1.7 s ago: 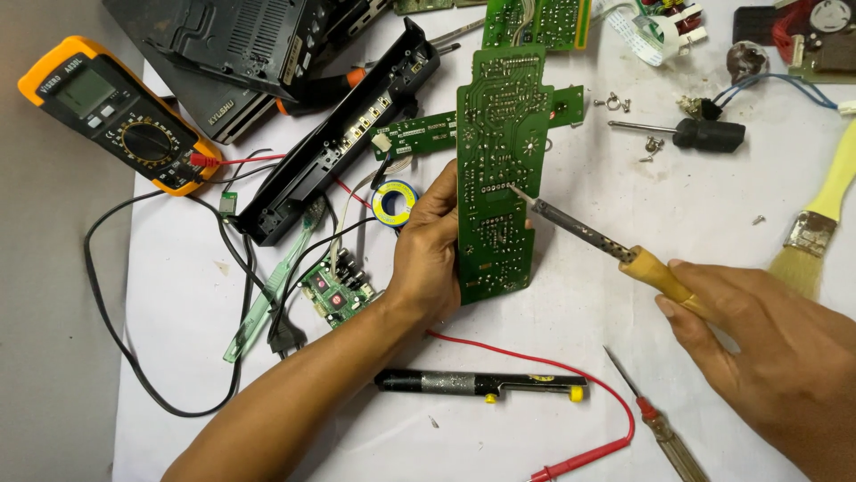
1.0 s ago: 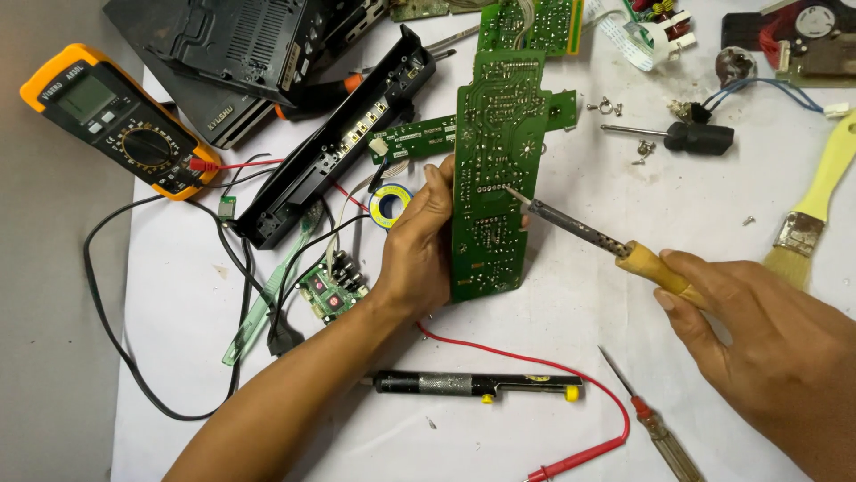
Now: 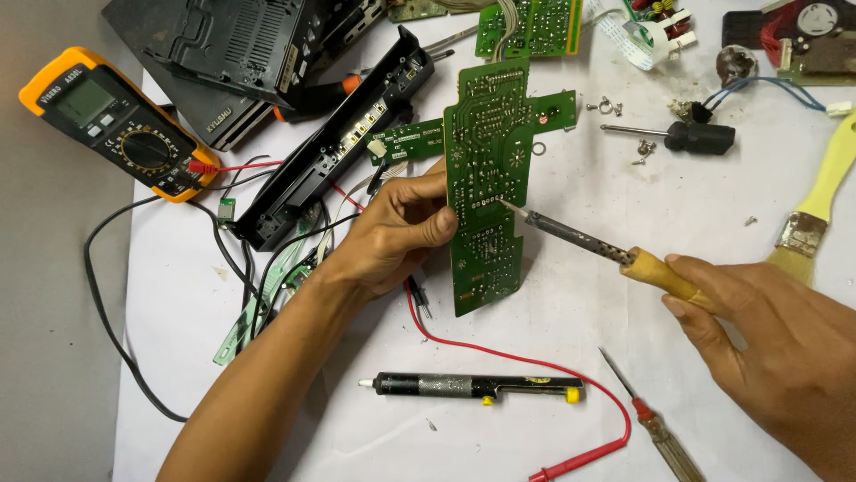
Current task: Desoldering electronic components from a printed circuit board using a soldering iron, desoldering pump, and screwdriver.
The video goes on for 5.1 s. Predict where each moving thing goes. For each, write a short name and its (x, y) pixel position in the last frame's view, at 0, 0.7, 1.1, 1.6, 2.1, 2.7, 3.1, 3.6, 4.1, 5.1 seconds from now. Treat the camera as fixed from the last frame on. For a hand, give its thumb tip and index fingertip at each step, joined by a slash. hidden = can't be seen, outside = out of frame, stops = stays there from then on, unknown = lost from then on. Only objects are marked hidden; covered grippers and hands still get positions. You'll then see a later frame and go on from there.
left hand: (457, 219)/(492, 200) (456, 219)/(495, 191) (455, 221)/(495, 189) (452, 220)/(500, 194) (470, 230)/(499, 185) (467, 199)/(493, 193) (474, 196)/(498, 185) (477, 197)/(501, 166) (476, 195)/(499, 170) (473, 198)/(502, 177)
right hand: (672, 297)/(678, 258) (675, 299)/(683, 261) (674, 299)/(680, 257) (672, 299)/(675, 258) (674, 296)/(673, 254) (676, 295)/(675, 253) (675, 295)/(674, 253) (669, 290)/(674, 256) (662, 296)/(661, 252) (659, 300)/(656, 256)

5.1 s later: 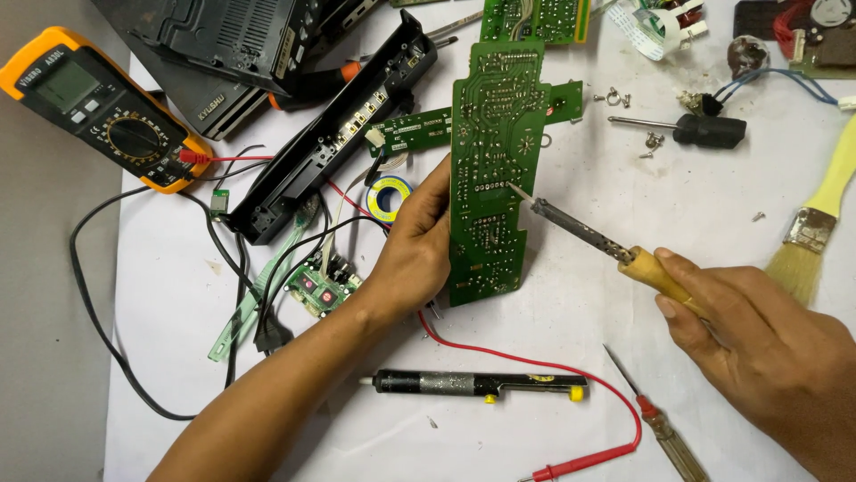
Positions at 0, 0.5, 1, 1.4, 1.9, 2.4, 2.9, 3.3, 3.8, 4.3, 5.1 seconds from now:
right hand: (666, 298)/(665, 253) (663, 293)/(663, 251) (662, 294)/(667, 256) (667, 297)/(669, 258) (670, 301)/(669, 258) (664, 301)/(667, 263) (670, 302)/(677, 261) (665, 300)/(667, 259) (666, 306)/(671, 264) stops

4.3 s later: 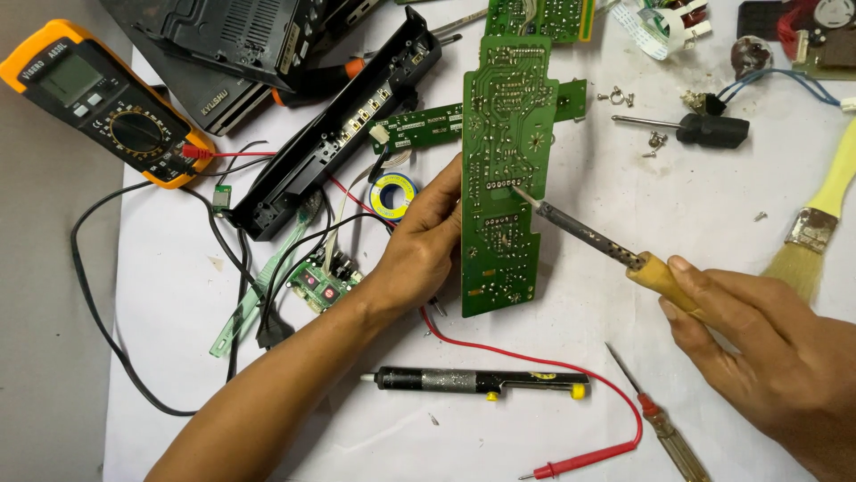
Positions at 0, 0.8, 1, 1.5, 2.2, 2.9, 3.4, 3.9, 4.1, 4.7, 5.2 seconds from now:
long green printed circuit board: (506, 174) (505, 173) (504, 175) (508, 180) (505, 182) (505, 189) (507, 198) (516, 198) (515, 196) (514, 201) (511, 224)
soldering iron with wooden handle: (639, 265) (637, 266) (638, 267) (645, 270) (646, 272) (649, 274) (663, 286) (666, 283) (665, 282) (690, 263) (671, 279)
left hand: (481, 192)/(511, 160) (480, 196)/(510, 163) (478, 196)/(511, 161) (478, 204)/(511, 157) (480, 202)/(511, 172) (484, 214)/(512, 182) (446, 210)/(529, 212) (478, 234)/(517, 207) (480, 234)/(517, 197) (490, 237)/(503, 148) (500, 270)/(503, 232)
right hand: (671, 301)/(680, 265) (667, 302)/(677, 263) (670, 308)/(679, 267) (677, 308)/(689, 270) (679, 310)/(690, 270) (684, 313)/(695, 272) (701, 329)/(712, 286) (708, 324)/(716, 283) (708, 323)/(715, 278) (736, 309)/(741, 255) (718, 317)/(716, 270)

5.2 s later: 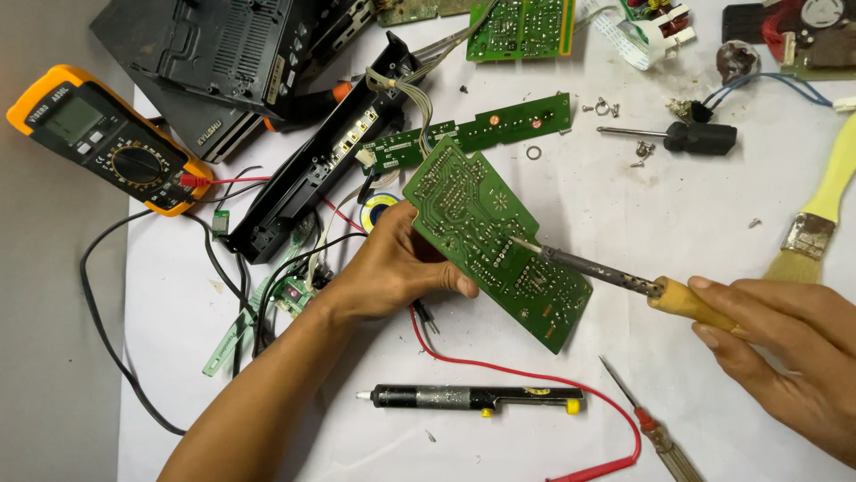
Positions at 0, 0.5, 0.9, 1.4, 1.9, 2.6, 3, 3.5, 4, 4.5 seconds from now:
right hand: (708, 330)/(703, 283) (724, 334)/(719, 280) (718, 330)/(713, 280) (715, 329)/(708, 283) (705, 338)/(701, 286) (702, 341)/(699, 291) (699, 341)/(691, 287) (708, 339)/(695, 282) (702, 344)/(688, 282) (703, 342)/(686, 281)

